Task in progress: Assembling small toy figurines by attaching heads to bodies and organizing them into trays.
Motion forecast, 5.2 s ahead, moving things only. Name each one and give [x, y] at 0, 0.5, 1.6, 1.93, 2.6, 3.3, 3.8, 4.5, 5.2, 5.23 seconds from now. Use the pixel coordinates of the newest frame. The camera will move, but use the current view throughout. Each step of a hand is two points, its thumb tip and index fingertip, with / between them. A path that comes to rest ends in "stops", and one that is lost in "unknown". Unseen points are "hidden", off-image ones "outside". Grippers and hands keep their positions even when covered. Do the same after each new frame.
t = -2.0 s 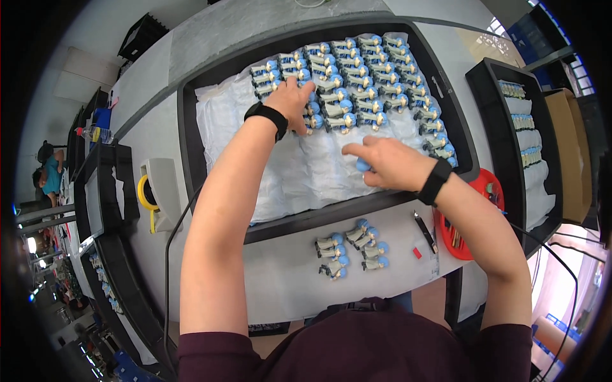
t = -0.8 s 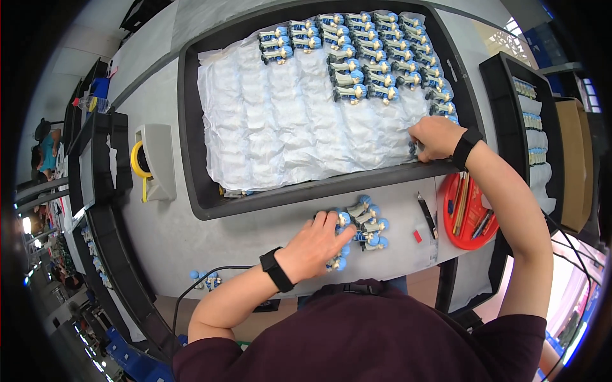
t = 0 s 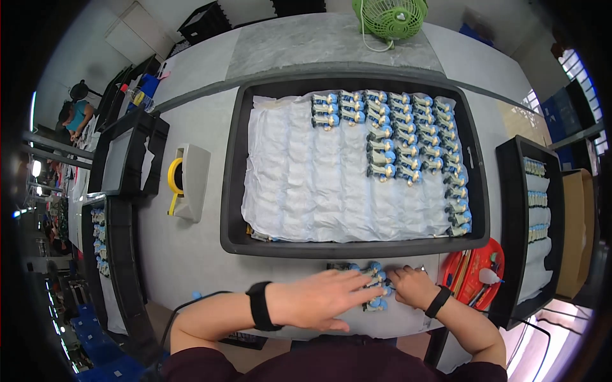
bunch of blue-haired figurines: [325, 110] [329, 110] [320, 104] [291, 271] [323, 279] [326, 278] [312, 280] stops
bunch of blue-haired figurines: [352, 107] [352, 107] [348, 119] [352, 112] [365, 95] [319, 105] [323, 173] [322, 262] [321, 304] [320, 305]
left hand: [344, 317]/[379, 283] [323, 133]/[334, 105] [319, 127]/[329, 108] [290, 291]/[311, 272] [320, 292]/[329, 274] [325, 296]/[332, 275] [318, 300]/[314, 264] [316, 331]/[285, 295] [324, 314]/[306, 285] [324, 315]/[305, 285]
right hand: [400, 290]/[396, 277] [412, 221]/[399, 204] [360, 132]/[339, 110] [362, 120]/[346, 100] [372, 82]/[371, 86] [327, 109]/[315, 100] [307, 190]/[295, 172] [304, 322]/[301, 315] [387, 172]/[367, 139] [388, 175]/[366, 139]

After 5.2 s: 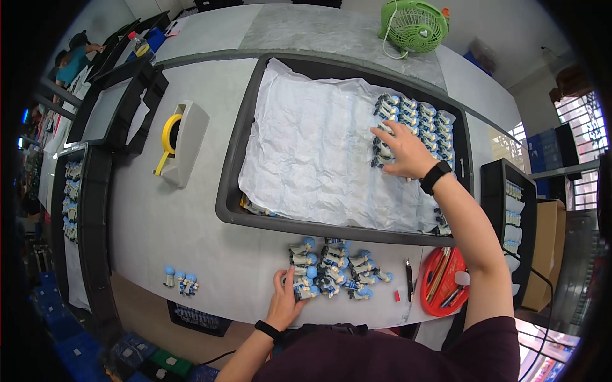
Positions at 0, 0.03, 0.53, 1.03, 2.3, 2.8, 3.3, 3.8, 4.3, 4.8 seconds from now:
bunch of blue-haired figurines: [387, 107] [387, 107] [387, 107] [386, 106] [364, 284] [343, 302] stops
bunch of blue-haired figurines: [382, 153] [382, 153] [379, 148] [384, 136] [404, 287] hidden hidden hidden hidden hidden
blue-haired figurine: hidden hidden hidden hidden hidden hidden hidden [391, 290] [393, 273] [384, 303]
left hand: [306, 300]/[292, 267] [305, 301]/[291, 268] [270, 258]/[263, 229] [375, 116]/[391, 105] [339, 300]/[363, 276] [329, 315]/[337, 300] [325, 311]/[322, 307] [322, 304]/[321, 300] [319, 304]/[319, 300] [360, 322]/[366, 310]
right hand: [389, 165]/[377, 131] [388, 168]/[374, 132] [379, 168]/[371, 143] [375, 156]/[368, 140] [394, 312]/[393, 308] [368, 303]/[364, 288] [386, 291]/[385, 286] [401, 307]/[402, 301] [394, 265]/[402, 252] [391, 305]/[394, 293]

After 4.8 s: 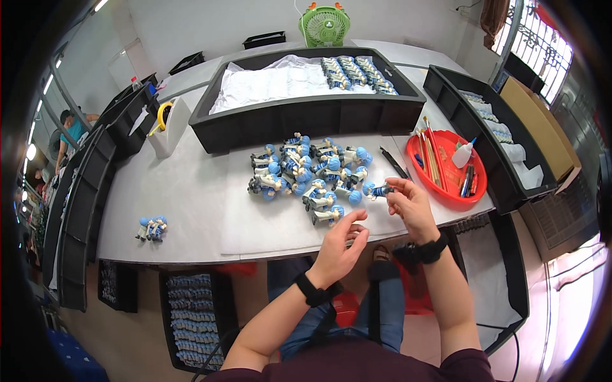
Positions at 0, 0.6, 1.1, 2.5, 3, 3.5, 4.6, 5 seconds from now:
blue-haired figurine: [377, 191] [370, 213] [376, 211] stops
left hand: [363, 234]/[362, 214] [360, 207]/[364, 195] [360, 210]/[364, 195] [375, 217]/[369, 194] [375, 216]/[369, 196] [379, 222]/[368, 197] [379, 222]/[367, 197] [371, 214]/[367, 197]
right hand: [389, 195]/[386, 183] [377, 231]/[376, 221] [382, 227]/[384, 214] [392, 218]/[379, 216] stops

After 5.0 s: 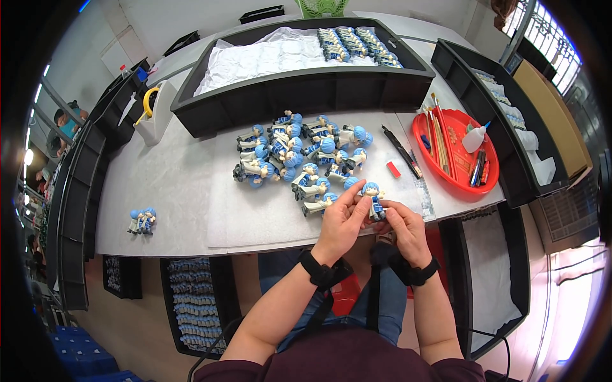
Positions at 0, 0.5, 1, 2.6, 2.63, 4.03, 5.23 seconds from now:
left hand: [369, 202]/[365, 181] [363, 200]/[368, 186] [362, 201]/[366, 188] [383, 219]/[377, 190] [383, 219]/[377, 190] [378, 218]/[375, 190] [384, 214]/[375, 189]
right hand: [388, 210]/[378, 204] [381, 220]/[379, 206] [378, 220]/[378, 205] [391, 208]/[396, 193] [391, 208]/[396, 193] [393, 205]/[398, 194] [398, 192]/[396, 183]

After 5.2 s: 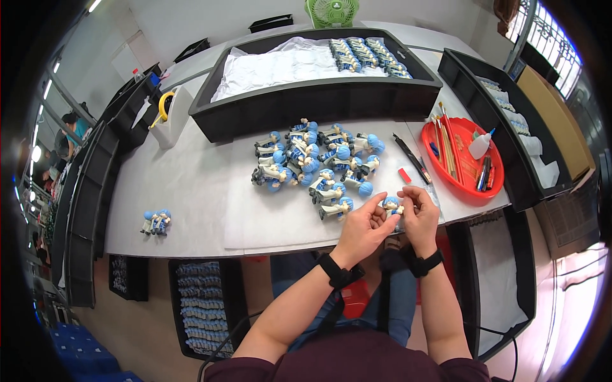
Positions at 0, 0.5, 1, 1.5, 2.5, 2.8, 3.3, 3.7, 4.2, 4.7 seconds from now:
blue-haired figurine: [393, 210] [286, 207] [170, 217] [172, 220] [172, 220] [173, 216] [158, 219] [159, 226] stops
blue-haired figurine: [336, 208] [336, 208] [336, 208] [336, 208] [336, 208] [336, 208] [336, 208] [336, 208] [345, 214] [366, 234]
left hand: [393, 219]/[385, 195] [281, 224]/[268, 198] [171, 220]/[166, 218] [151, 230]/[148, 222] [154, 218]/[149, 216] [179, 218]/[153, 203] [168, 225]/[148, 213] [290, 219]/[290, 201] [344, 230]/[341, 195] [367, 242]/[361, 219]
right hand: [407, 198]/[404, 189] [414, 197]/[411, 187] [411, 196]/[408, 187] [413, 197]/[409, 188] [414, 194]/[410, 186] [413, 194]/[409, 186] [407, 199]/[404, 190] [407, 199]/[403, 192] [399, 204]/[398, 196] [379, 247]/[371, 235]

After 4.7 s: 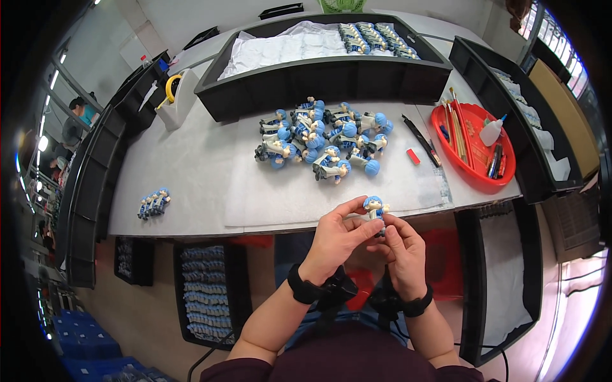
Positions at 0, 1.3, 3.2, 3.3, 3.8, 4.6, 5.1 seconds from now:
blue-haired figurine: [375, 214] [377, 224] [520, 222] [517, 217] hidden hidden hidden
left hand: [376, 222]/[370, 198] [361, 219]/[369, 210] [367, 202]/[370, 196] [364, 206]/[366, 200] [351, 210]/[349, 199] [361, 205]/[360, 197] [365, 206]/[364, 198]
right hand: [388, 229]/[380, 216] [389, 237]/[383, 224] [517, 229]/[519, 227] [517, 218]/[518, 219] [508, 210]/[508, 208] [472, 232]/[469, 215] [467, 227]/[466, 212]

